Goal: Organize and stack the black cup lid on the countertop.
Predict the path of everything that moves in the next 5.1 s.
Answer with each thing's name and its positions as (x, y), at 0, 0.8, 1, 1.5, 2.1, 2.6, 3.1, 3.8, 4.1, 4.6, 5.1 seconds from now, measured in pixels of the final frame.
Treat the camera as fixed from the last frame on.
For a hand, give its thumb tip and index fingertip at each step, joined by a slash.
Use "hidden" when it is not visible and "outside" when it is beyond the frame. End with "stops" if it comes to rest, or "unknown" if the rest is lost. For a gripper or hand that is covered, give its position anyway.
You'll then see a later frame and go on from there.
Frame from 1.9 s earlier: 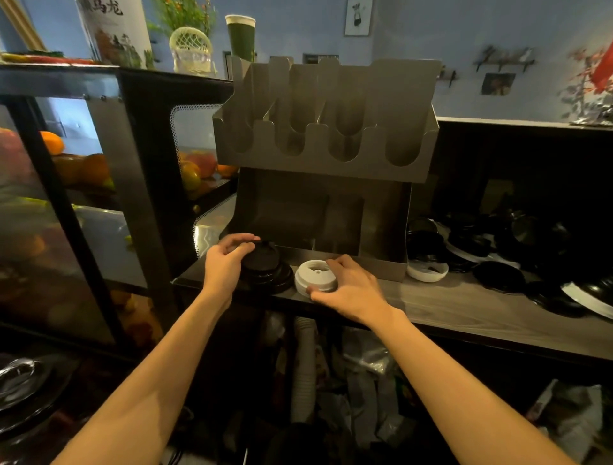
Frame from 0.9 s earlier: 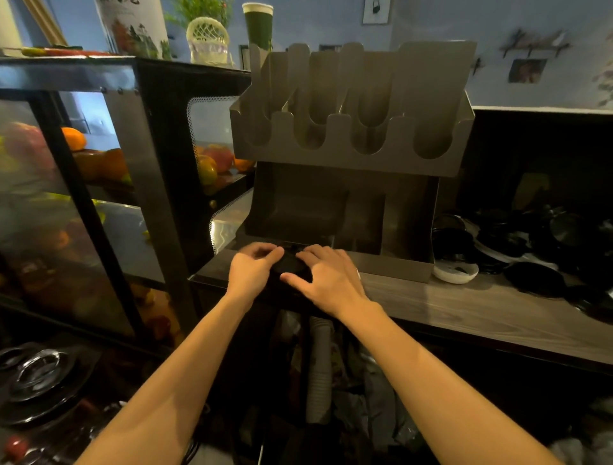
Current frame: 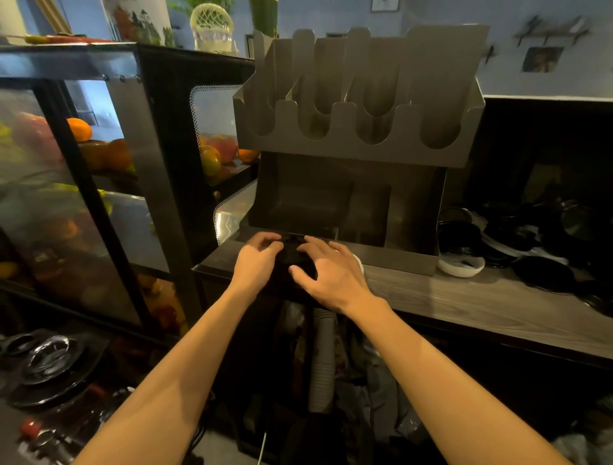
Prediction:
stack of black cup lids: (291, 261) (288, 264) (289, 260) (289, 259) (293, 262) (288, 261) (289, 260) (292, 259) (286, 259) (288, 259) (280, 254)
left hand: (279, 239)/(282, 233) (282, 246)/(285, 235) (283, 249)/(284, 236) (284, 245)/(278, 233) (289, 243)/(281, 240) (288, 239)/(277, 241) (287, 244)/(275, 238) (283, 237)/(279, 243) (279, 240)/(277, 245) (282, 240)/(280, 249) (282, 241)/(279, 236)
right hand: (293, 264)/(298, 245) (289, 267)/(296, 241) (287, 272)/(294, 242) (281, 276)/(296, 247) (282, 274)/(297, 238) (275, 275)/(294, 238) (274, 270)/(293, 241) (285, 267)/(302, 244) (277, 271)/(297, 245) (279, 274)/(296, 239) (272, 262)/(289, 217)

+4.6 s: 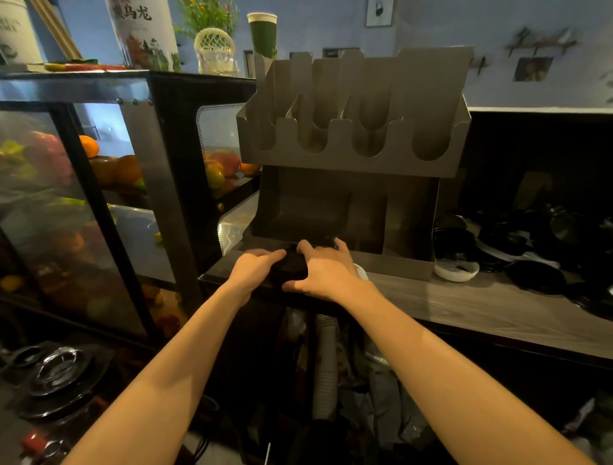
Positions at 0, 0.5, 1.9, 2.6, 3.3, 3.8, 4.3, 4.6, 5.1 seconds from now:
stack of black cup lids: (290, 268) (283, 263) (277, 254) (281, 255) (279, 256) (284, 254) (284, 250) (287, 250) (286, 261)
black cup lid: hidden hidden (311, 239) (292, 256) (292, 259) (291, 255) (294, 248) (295, 248) hidden
left hand: (284, 249)/(283, 258) (284, 250)/(281, 246) (285, 261)/(264, 234) (287, 254)/(275, 232) (285, 259)/(280, 234) (276, 242)/(274, 231) (270, 243)/(270, 230) (272, 243)/(272, 231) (276, 243)/(277, 236)
right hand: (282, 282)/(298, 247) (275, 270)/(291, 227) (327, 222)/(323, 219) (296, 237)/(292, 230) (288, 238)/(292, 236) (294, 239)/(291, 226) (277, 262)/(289, 222) (280, 262)/(290, 223) (278, 281)/(284, 228)

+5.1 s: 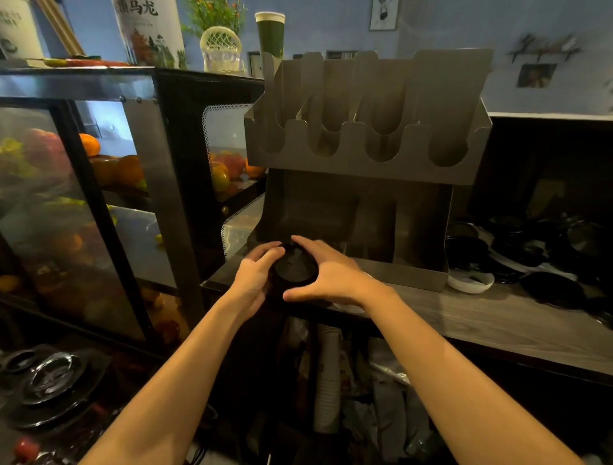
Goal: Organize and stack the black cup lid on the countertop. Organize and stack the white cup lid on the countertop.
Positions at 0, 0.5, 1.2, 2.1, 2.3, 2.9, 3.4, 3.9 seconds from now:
black cup lid: (553, 289) (553, 289) (553, 289) (553, 289) (553, 289) (553, 289) (546, 293) (531, 282)
black cup lid: (601, 312) (601, 312) (601, 312) (601, 312) (601, 312) (601, 312) (583, 301) (582, 286)
left hand: (282, 249)/(283, 243) (287, 250)/(286, 250) (281, 258)/(280, 250) (378, 237)/(375, 224) (432, 245)/(433, 233) (578, 286)/(570, 266) (580, 311)/(552, 275) (565, 308)/(535, 255)
right hand: (285, 291)/(292, 235) (284, 295)/(305, 248) (285, 287)/(305, 253) (406, 248)/(409, 247) (471, 253)/(471, 253) outside (599, 298)/outside (589, 295)/outside

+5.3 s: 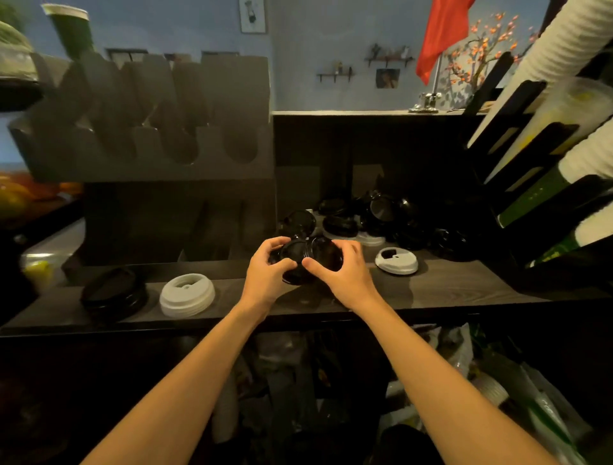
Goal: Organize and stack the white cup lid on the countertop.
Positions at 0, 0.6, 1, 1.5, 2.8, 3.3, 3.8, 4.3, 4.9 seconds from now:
black cup lid: (294, 262) (206, 277) (198, 285) (149, 280) (105, 286) (107, 286) (106, 281) (108, 282) (111, 282)
black cup lid: (323, 254) (251, 283) (248, 287) stops
left hand: (293, 260)/(291, 239) (190, 265)/(203, 248) (183, 270)/(196, 254) (142, 260)/(126, 237) (83, 283)/(88, 275) (88, 282)/(92, 276) (83, 279)/(86, 269) (130, 248)/(128, 232) (292, 246)/(292, 232)
right hand: (305, 258)/(332, 238) (228, 291)/(261, 270) (228, 286)/(252, 268) (132, 298)/(148, 256) (84, 295)/(102, 266) (83, 300)/(105, 267) (84, 301)/(105, 253) (157, 248)/(166, 235) (321, 237)/(323, 229)

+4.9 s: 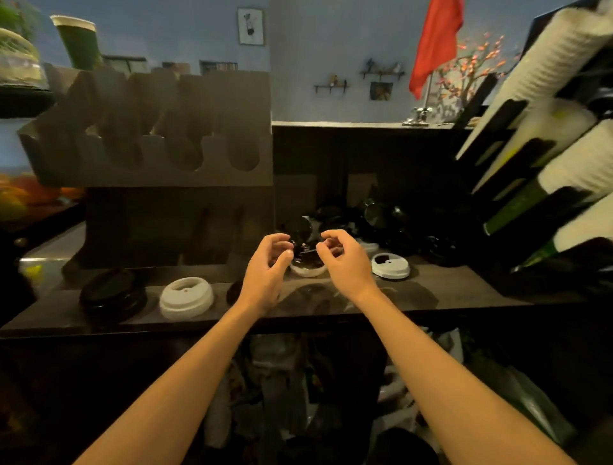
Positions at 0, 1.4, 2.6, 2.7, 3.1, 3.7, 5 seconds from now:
white cup lid: (307, 268) (336, 257) (327, 251) (327, 251) (324, 252) (329, 256) (316, 249)
white cup lid: (390, 266) (378, 246) (336, 254) (338, 253) (331, 254) (333, 257) (320, 251)
left hand: (291, 250)/(291, 237) (331, 244)/(318, 227) (320, 234)/(335, 235) (317, 237)/(336, 237) (314, 241)/(332, 241) (315, 243)/(339, 245) (308, 235)/(324, 232)
right hand: (319, 242)/(320, 234) (368, 249)/(385, 231) (321, 271)/(339, 228) (320, 269)/(340, 227) (316, 272)/(337, 224) (322, 269)/(334, 224) (307, 253)/(326, 231)

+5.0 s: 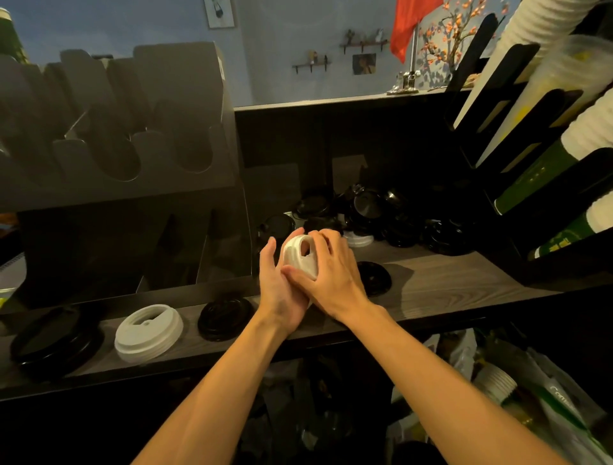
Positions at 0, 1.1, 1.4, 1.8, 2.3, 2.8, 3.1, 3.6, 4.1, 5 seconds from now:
white cup lid: (298, 256) (306, 274) (302, 295) (307, 309) (295, 297) (204, 304) (151, 314) (140, 329) (152, 323) hidden
white cup lid: (304, 256) (306, 271) (303, 291) (306, 306) (295, 294) (202, 300) (149, 312) (139, 324) (151, 319) hidden
black cup lid: (374, 278) (348, 284) (338, 285) (343, 291) (335, 285) (245, 326) (173, 351) (145, 344) (147, 343) (172, 347)
left hand: (285, 240)/(306, 233) (292, 254)/(294, 244) (292, 267)/(290, 260) (303, 266)/(291, 263) (324, 307)/(284, 270) (232, 316)/(203, 280) (184, 330)/(131, 290) (160, 338)/(130, 302) (170, 337)/(153, 305) (193, 320)/(189, 298)
right hand: (285, 264)/(308, 232) (327, 282)/(341, 255) (326, 284)/(342, 252) (328, 290)/(343, 248) (329, 287)/(345, 241) (264, 304)/(276, 270) (214, 323)/(230, 278) (203, 326)/(210, 284) (203, 326)/(210, 284) (198, 338)/(220, 301)

